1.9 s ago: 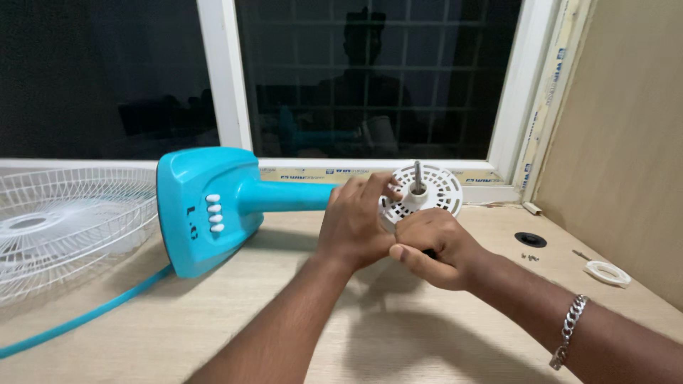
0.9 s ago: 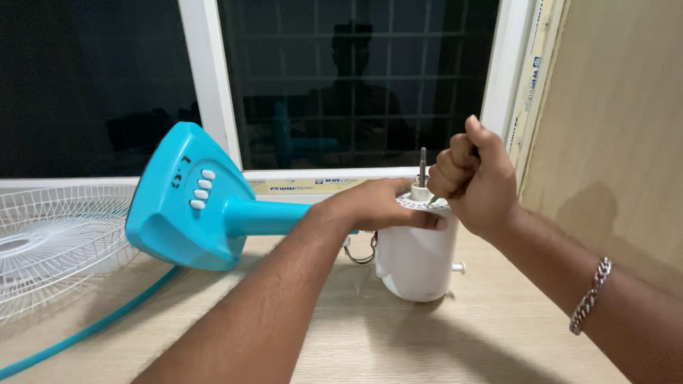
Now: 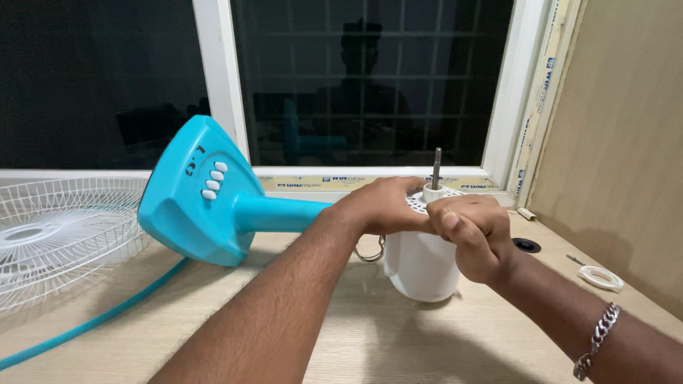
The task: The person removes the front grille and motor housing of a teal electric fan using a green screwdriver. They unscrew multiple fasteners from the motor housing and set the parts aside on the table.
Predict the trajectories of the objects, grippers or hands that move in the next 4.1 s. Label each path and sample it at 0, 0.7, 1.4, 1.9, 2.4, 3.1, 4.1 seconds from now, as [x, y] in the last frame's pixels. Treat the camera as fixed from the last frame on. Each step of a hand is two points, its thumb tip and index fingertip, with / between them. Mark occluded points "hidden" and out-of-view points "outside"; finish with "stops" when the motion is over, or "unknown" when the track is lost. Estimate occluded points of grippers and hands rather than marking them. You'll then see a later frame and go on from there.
teal table fan with white motor housing: [261, 214] [259, 217] [241, 221] stops
green screwdriver: hidden [496, 164] [489, 170] [472, 183] [465, 181] [432, 171] [442, 180]
left hand: [445, 235]/[423, 189] [449, 240]/[420, 185] [423, 251]/[405, 177] [438, 259]/[410, 183] stops
right hand: [451, 213]/[470, 239] [540, 124]/[529, 149] [525, 134]/[504, 168] [506, 150]/[490, 180] [495, 147]/[476, 179] [423, 162]/[433, 134] [429, 167]/[450, 150]

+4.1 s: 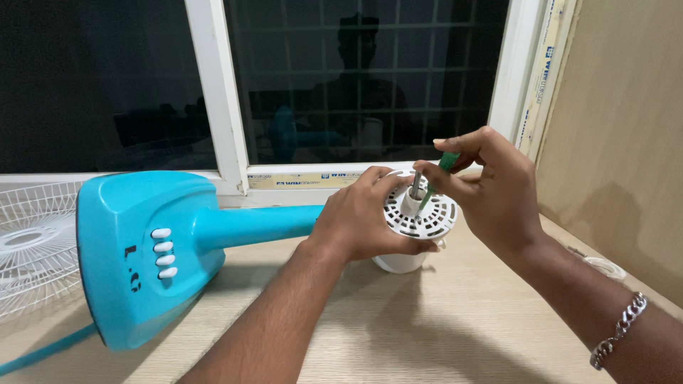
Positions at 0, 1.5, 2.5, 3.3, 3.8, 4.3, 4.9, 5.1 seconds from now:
green screwdriver: [437, 181] [449, 196] [462, 181] [464, 190] [462, 190] [454, 194] [431, 196] [427, 197]
left hand: [435, 263]/[404, 185] [434, 260]/[403, 184] [426, 253]/[379, 180] [426, 252]/[387, 187] stops
right hand: [423, 168]/[444, 150] [440, 209]/[464, 166] [457, 183]/[462, 173] [455, 194]/[466, 187] [453, 194]/[465, 187] [441, 197]/[458, 185] [430, 185]/[431, 166] [424, 191]/[423, 166]

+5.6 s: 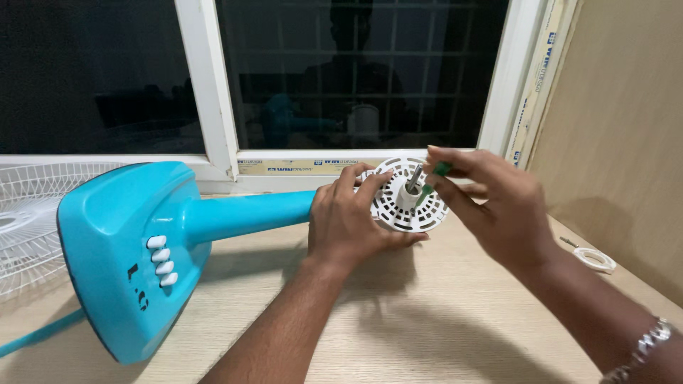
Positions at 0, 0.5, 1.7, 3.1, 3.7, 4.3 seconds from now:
green screwdriver: [432, 181] [460, 226] [452, 236] [453, 251] [457, 251] [450, 231]
left hand: [422, 245]/[385, 176] [420, 247]/[386, 166] [419, 255]/[391, 163] [415, 253]/[390, 166] [417, 255]/[399, 169] [418, 230]/[392, 147]
right hand: [437, 182]/[433, 152] [462, 230]/[471, 237] [449, 228]/[447, 230] [443, 232]/[435, 258] [443, 232]/[446, 239] [430, 211]/[428, 227]

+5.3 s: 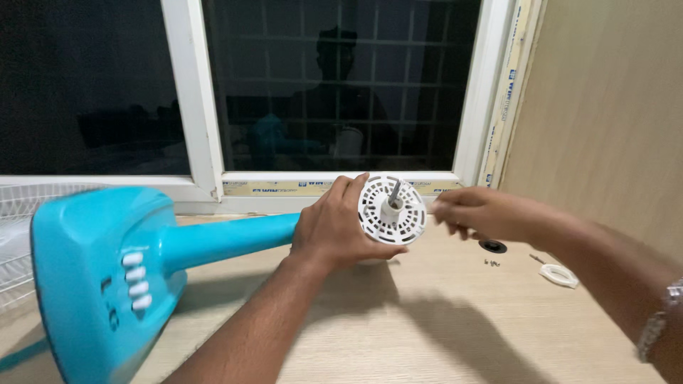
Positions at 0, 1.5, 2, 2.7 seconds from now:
green screwdriver: [443, 210] [472, 192] [442, 190] [405, 198]
left hand: [402, 260]/[360, 177] [383, 288]/[375, 188] [390, 294]/[385, 196] [382, 293]/[379, 210]
right hand: [432, 206]/[438, 225] [463, 182]/[463, 188] [440, 168]/[439, 166] [396, 181]/[389, 190]

